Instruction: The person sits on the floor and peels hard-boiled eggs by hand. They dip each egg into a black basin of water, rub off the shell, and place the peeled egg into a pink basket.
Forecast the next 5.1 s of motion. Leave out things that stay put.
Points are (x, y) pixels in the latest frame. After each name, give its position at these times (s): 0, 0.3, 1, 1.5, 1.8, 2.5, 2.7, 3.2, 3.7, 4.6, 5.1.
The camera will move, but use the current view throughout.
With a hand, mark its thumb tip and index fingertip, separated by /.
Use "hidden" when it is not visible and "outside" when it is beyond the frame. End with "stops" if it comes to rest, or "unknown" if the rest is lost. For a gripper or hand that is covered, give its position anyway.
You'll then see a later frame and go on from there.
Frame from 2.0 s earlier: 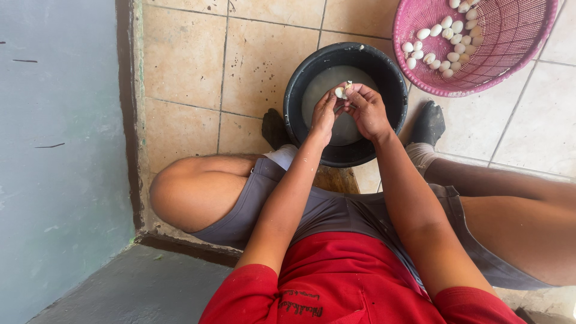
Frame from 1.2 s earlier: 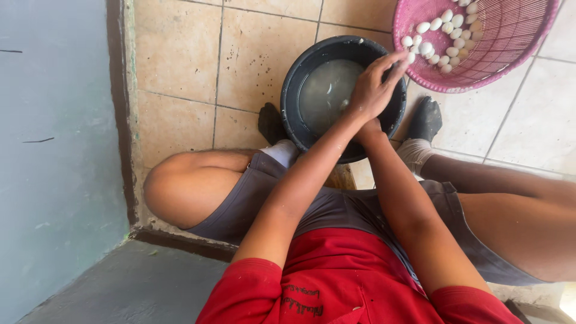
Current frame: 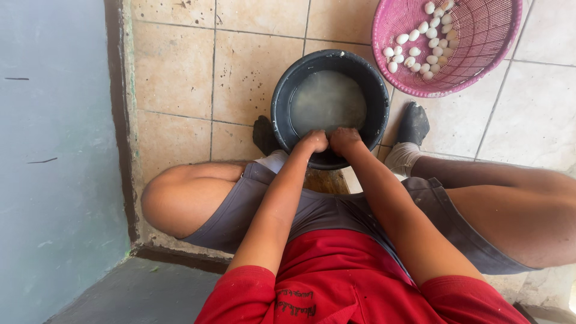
small white boiled egg: hidden (326, 119) (324, 104) stops
left hand: (326, 142)/(323, 139) (329, 118)/(325, 120) (327, 108)/(325, 98) (326, 103)/(327, 93) (329, 104)/(330, 94) (323, 101)/(325, 91) (322, 101)/(320, 91) (318, 98)/(325, 89) (320, 97)/(323, 88) (322, 98)/(326, 90) (325, 99)/(329, 93)
right hand: (336, 144)/(335, 143) (330, 123)/(330, 116) (330, 110)/(331, 105) (332, 103)/(335, 102) (334, 99)/(336, 102) (336, 99)/(336, 95) (331, 106)/(333, 99) (333, 103)/(334, 103) (340, 100)/(342, 97) (333, 103)/(335, 96) (331, 99)/(333, 97)

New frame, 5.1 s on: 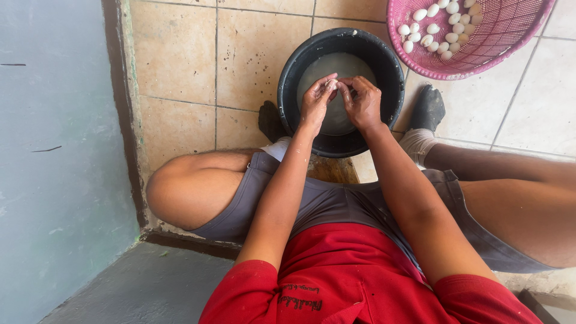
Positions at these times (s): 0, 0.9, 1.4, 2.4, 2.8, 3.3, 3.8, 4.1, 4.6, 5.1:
small white boiled egg: (332, 85) (329, 80) (334, 84) (327, 89) (334, 95) (341, 101) hidden hidden hidden hidden
left hand: (332, 84)/(336, 76) (328, 82)/(332, 69) (333, 84)/(334, 68) (326, 84)/(331, 74) (320, 124)/(324, 110) (346, 91)/(353, 96) (373, 72)/(377, 59) (335, 94)/(334, 87) (344, 100)/(343, 102) (337, 94)/(340, 94)
right hand: (339, 84)/(341, 81) (334, 86)/(336, 80) (344, 79)/(344, 78) (355, 76)/(352, 77) (339, 123)/(345, 107) (345, 130)/(347, 119) (340, 129)/(342, 124) (343, 128)/(344, 125) (343, 108)/(348, 93) (338, 103)/(336, 88)

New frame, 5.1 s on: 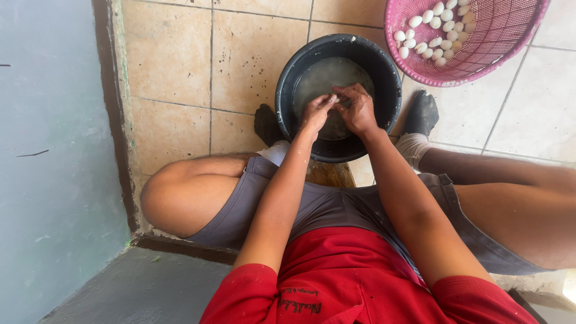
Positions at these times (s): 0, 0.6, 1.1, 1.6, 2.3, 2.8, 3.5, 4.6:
small white boiled egg: (335, 98) (330, 86) (331, 86) (336, 88) (342, 90) (339, 89) (340, 86) (337, 84)
left hand: (335, 97)/(337, 97) (329, 89)/(330, 83) (331, 87)/(334, 83) (334, 88)/(338, 85) (341, 90)/(346, 87) (335, 86)/(343, 81) stops
right hand: (336, 106)/(334, 91) (336, 92)/(338, 88) (338, 91)/(340, 88) (341, 88)/(343, 88) (347, 87)/(348, 90) (351, 79)/(349, 83) (350, 85)/(354, 86) (350, 80)/(348, 83)

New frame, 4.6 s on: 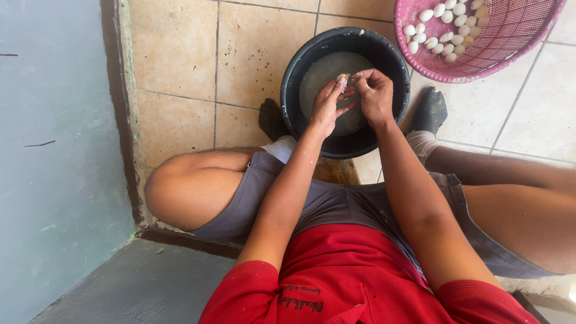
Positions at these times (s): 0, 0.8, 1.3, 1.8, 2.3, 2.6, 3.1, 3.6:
left hand: (342, 79)/(348, 75) (339, 78)/(345, 83) (343, 80)/(349, 84) (339, 81)/(348, 81) (330, 73)/(334, 74) (335, 77)/(342, 80) (337, 77)/(341, 69) (329, 75)/(336, 68)
right hand: (357, 76)/(355, 79) (348, 82)/(351, 81) (351, 79)/(354, 78) (349, 78)/(350, 81) (341, 83)/(344, 76) (346, 81)/(350, 81) (349, 80)/(347, 82) (340, 83)/(345, 79)

